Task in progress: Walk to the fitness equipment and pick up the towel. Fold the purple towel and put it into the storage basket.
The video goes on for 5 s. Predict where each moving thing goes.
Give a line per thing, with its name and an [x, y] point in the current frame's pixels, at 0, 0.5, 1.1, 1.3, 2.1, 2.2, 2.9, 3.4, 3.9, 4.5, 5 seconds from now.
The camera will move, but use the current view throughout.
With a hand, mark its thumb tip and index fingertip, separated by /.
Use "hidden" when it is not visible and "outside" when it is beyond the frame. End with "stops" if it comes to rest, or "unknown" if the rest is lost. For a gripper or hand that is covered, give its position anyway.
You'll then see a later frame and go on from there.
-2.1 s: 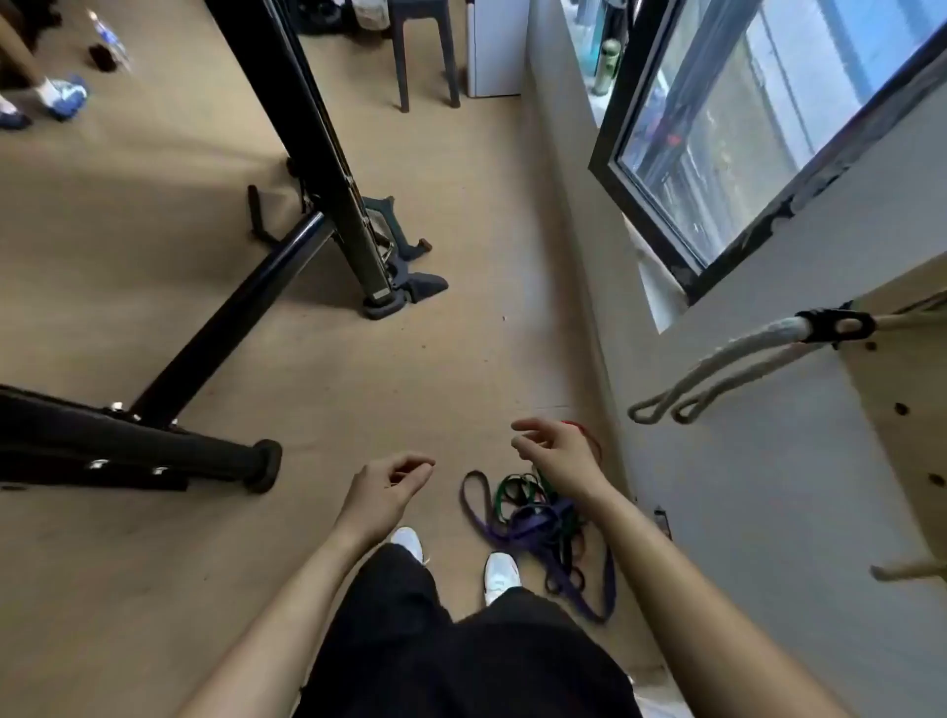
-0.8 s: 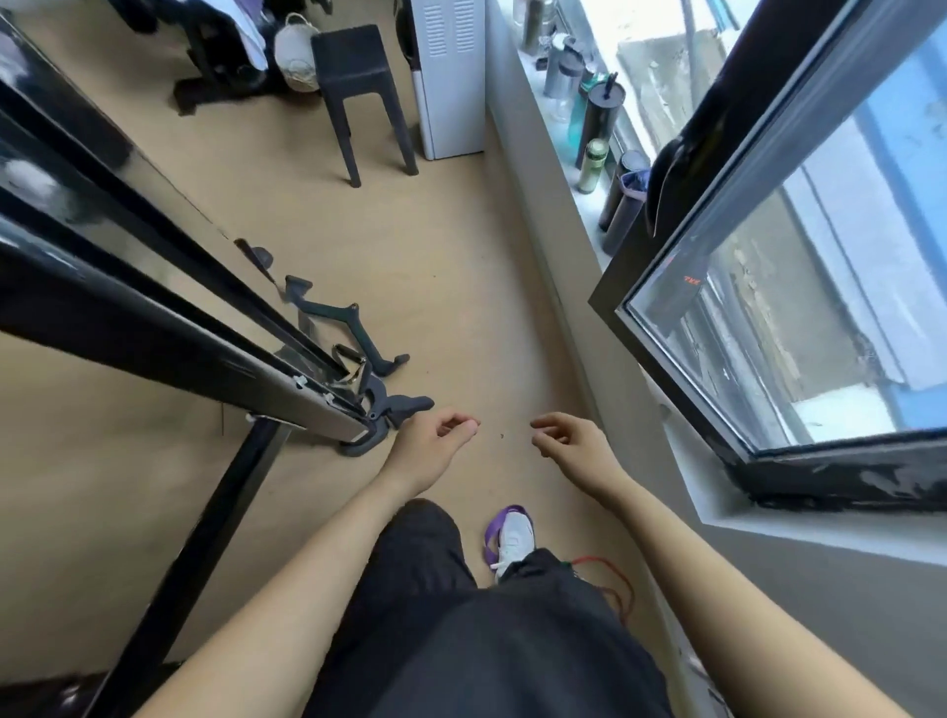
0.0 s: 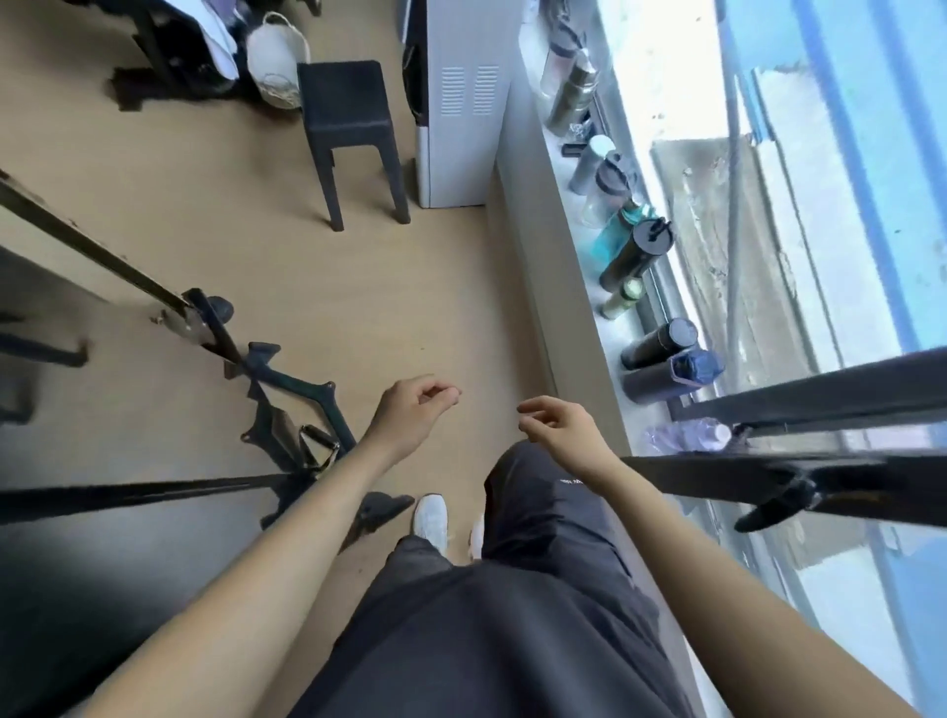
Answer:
purple towel: [223, 9] [223, 9] [223, 9] [223, 9] [223, 9] [223, 9] [223, 9] [223, 9] outside outside outside
left hand: [456, 390]/[463, 395] [433, 241]/[438, 258] [261, 101]/[269, 107] [206, 56]/[209, 56] outside outside outside outside outside outside outside
right hand: [526, 423]/[518, 415] [483, 258]/[477, 260] [345, 101]/[343, 107] [281, 42]/[278, 47] outside outside outside outside outside outside outside

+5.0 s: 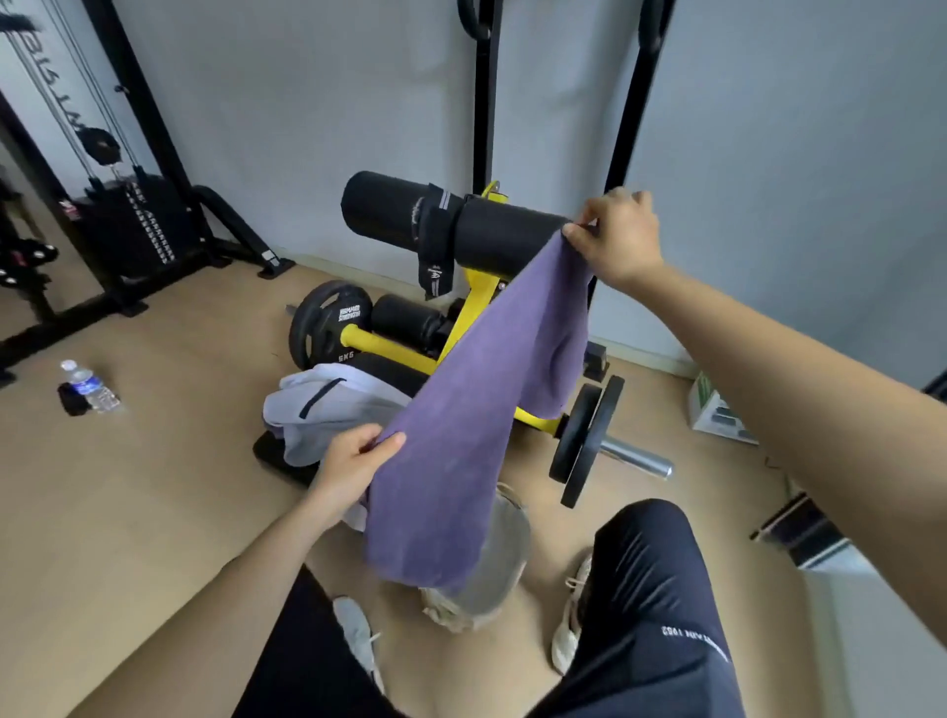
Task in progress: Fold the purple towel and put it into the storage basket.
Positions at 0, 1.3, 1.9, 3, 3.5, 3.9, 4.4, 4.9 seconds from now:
purple towel: [471, 407] [500, 498] [487, 497] [465, 498] [455, 496] [452, 494] [467, 473] [471, 481]
left hand: [402, 437]/[377, 464] [448, 509]/[448, 510] [467, 462]/[471, 462] [452, 458]/[456, 454] [423, 439]/[429, 436] [405, 441]/[409, 439] [403, 443]/[407, 439] [399, 458]/[404, 454]
right hand: [569, 229]/[579, 235] [524, 464]/[526, 465] [511, 473]/[498, 449] [499, 493]/[502, 484] [516, 525]/[510, 521] [535, 500]/[540, 498] [552, 446]/[552, 441] [556, 439]/[555, 438]

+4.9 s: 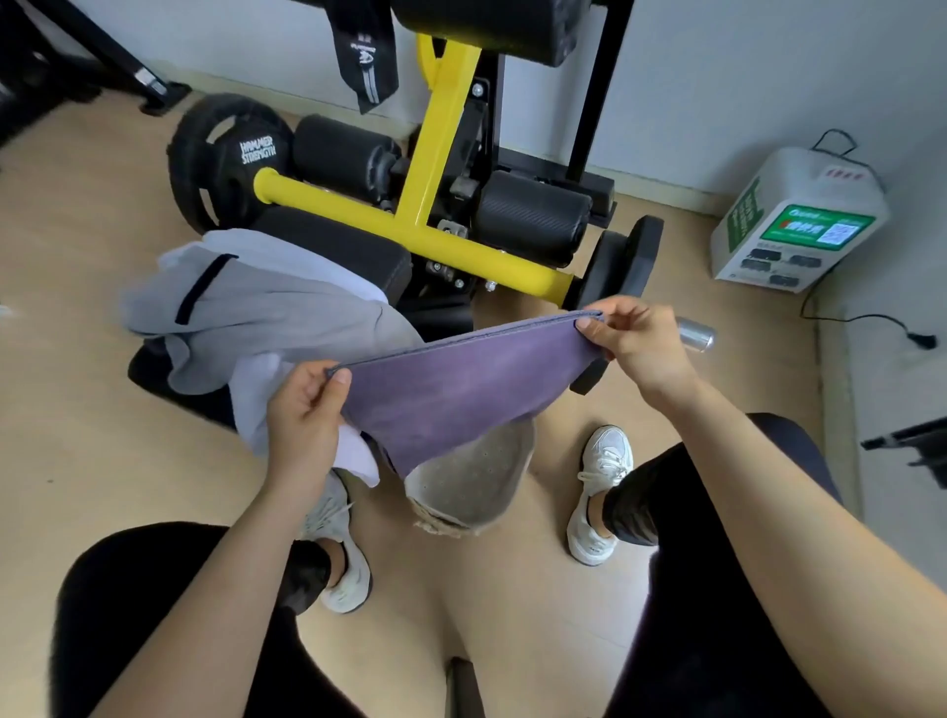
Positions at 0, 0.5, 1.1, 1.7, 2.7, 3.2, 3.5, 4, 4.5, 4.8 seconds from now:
purple towel: [456, 388] [447, 432] [463, 477] [443, 429] [482, 464] [441, 440] [415, 429] [402, 410] [459, 412] [465, 423]
left hand: [342, 373]/[347, 367] [348, 401]/[348, 398] [446, 421]/[447, 412] [423, 422]/[425, 408] [462, 427]/[462, 419] [416, 403]/[419, 397] [318, 367]/[324, 364] [278, 376]/[287, 381] [405, 399]/[403, 389] [448, 414]/[447, 404]
right hand: [582, 321]/[581, 321] [532, 353]/[542, 363] [464, 426]/[456, 415] [493, 426]/[497, 364] [478, 418]/[476, 412] [470, 444]/[474, 435] [499, 465]/[499, 457] [524, 406]/[525, 405] [507, 383]/[508, 382] [481, 399]/[481, 388]

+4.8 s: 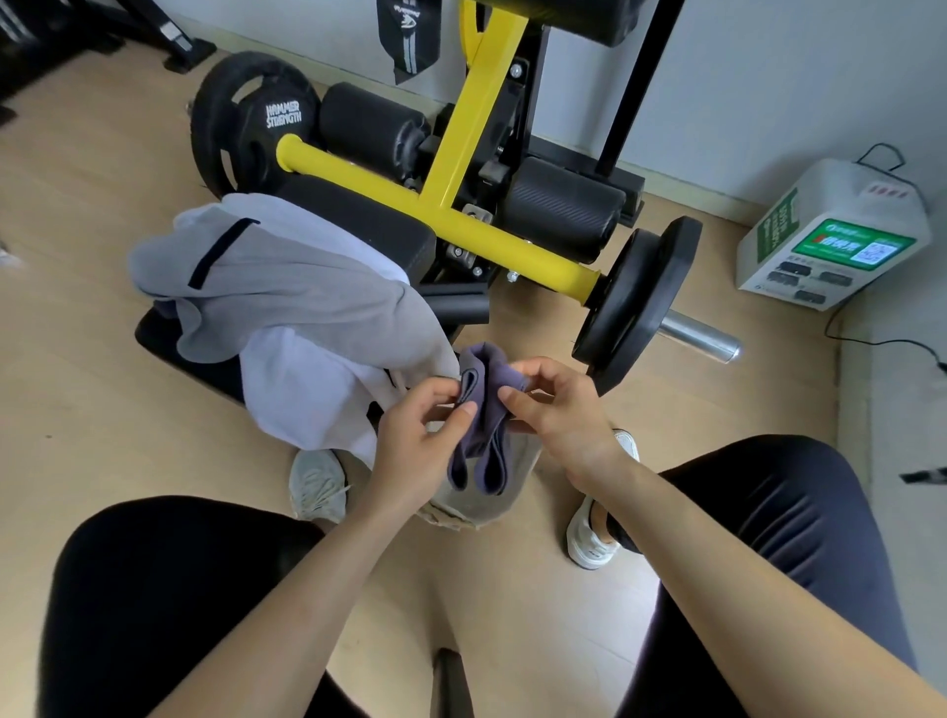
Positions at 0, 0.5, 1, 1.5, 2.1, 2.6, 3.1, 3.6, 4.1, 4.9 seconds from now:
purple towel: [484, 417] [464, 417] [471, 426] [481, 422] [467, 437] [495, 440] [497, 423] [499, 412] [487, 429] [491, 409]
left hand: [467, 407]/[467, 396] [456, 401]/[448, 384] [442, 393]/[444, 372] [446, 396]/[427, 371] [454, 416]/[413, 370] [490, 454]/[484, 385] [507, 471]/[509, 399] [500, 441]/[492, 391] [450, 423]/[436, 409] [475, 408]/[469, 384]
right hand: [503, 393]/[504, 383] [496, 408]/[484, 374] [515, 439]/[518, 419] [521, 382]/[521, 371] [516, 432]/[479, 392] [507, 434]/[491, 388] [504, 395]/[506, 371] [533, 386]/[522, 348] [530, 429]/[539, 401] [503, 434]/[516, 407]

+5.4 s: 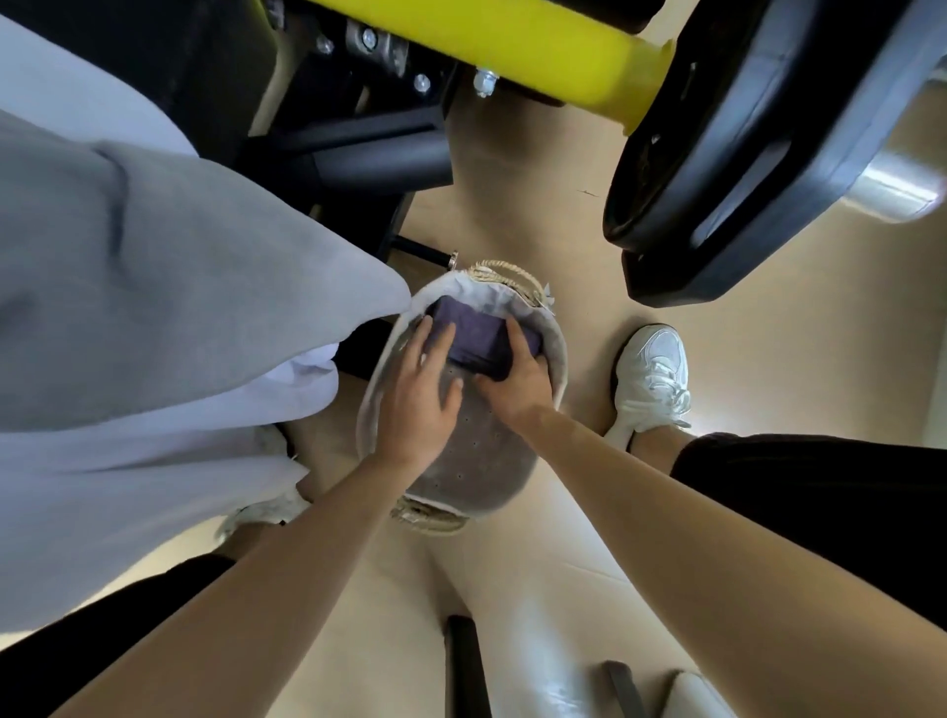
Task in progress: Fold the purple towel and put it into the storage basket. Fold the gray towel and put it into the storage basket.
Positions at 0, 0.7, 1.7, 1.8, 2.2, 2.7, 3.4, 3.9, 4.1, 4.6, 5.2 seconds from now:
gray towel: [163, 281] [163, 281] [163, 281] [163, 281] [163, 281] outside outside [178, 119] [254, 124] [382, 262] [464, 399]
left hand: [456, 381]/[444, 325] [493, 411]/[476, 342] [466, 418]/[469, 356] [453, 427]/[457, 368] [196, 546]/[237, 451] outside outside outside unknown
right hand: [474, 373]/[512, 317] [532, 403]/[523, 327] [541, 390]/[524, 343] [541, 385]/[528, 343] [343, 377]/[336, 338] [104, 437]/[123, 285] [119, 150]/[62, 144] outside outside [729, 161]/[712, 198] outside

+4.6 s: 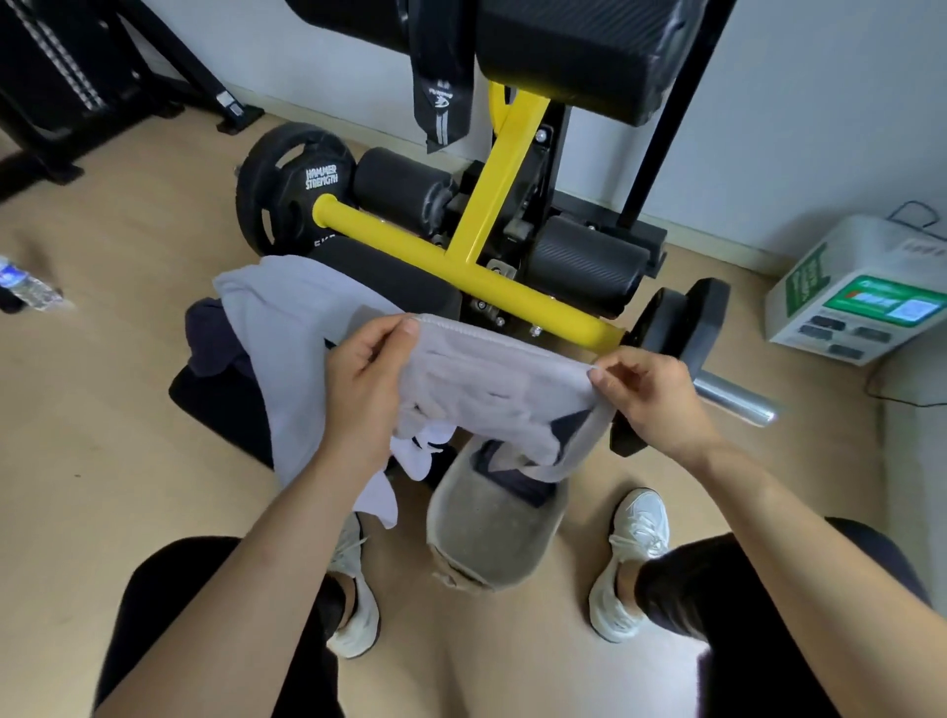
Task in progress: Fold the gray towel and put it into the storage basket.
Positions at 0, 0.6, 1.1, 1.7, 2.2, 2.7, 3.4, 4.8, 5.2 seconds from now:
gray towel: [496, 388] [519, 439] [515, 557] [524, 472] [494, 479] [513, 520] [519, 503] [470, 472] [487, 448]
left hand: [405, 324]/[420, 320] [383, 350]/[406, 353] [519, 464]/[536, 473] [459, 454]/[467, 467] [463, 437]/[470, 423] [488, 456]/[500, 449] [484, 451]/[506, 441] [367, 422]/[374, 416] [374, 416]/[383, 407]
right hand: [596, 371]/[593, 379] [688, 389]/[676, 405] [527, 490]/[519, 471] [580, 423]/[580, 428] [560, 456]/[544, 433] [514, 465]/[518, 463] [517, 450]/[520, 455] [600, 457]/[608, 456] [620, 409]/[622, 408]

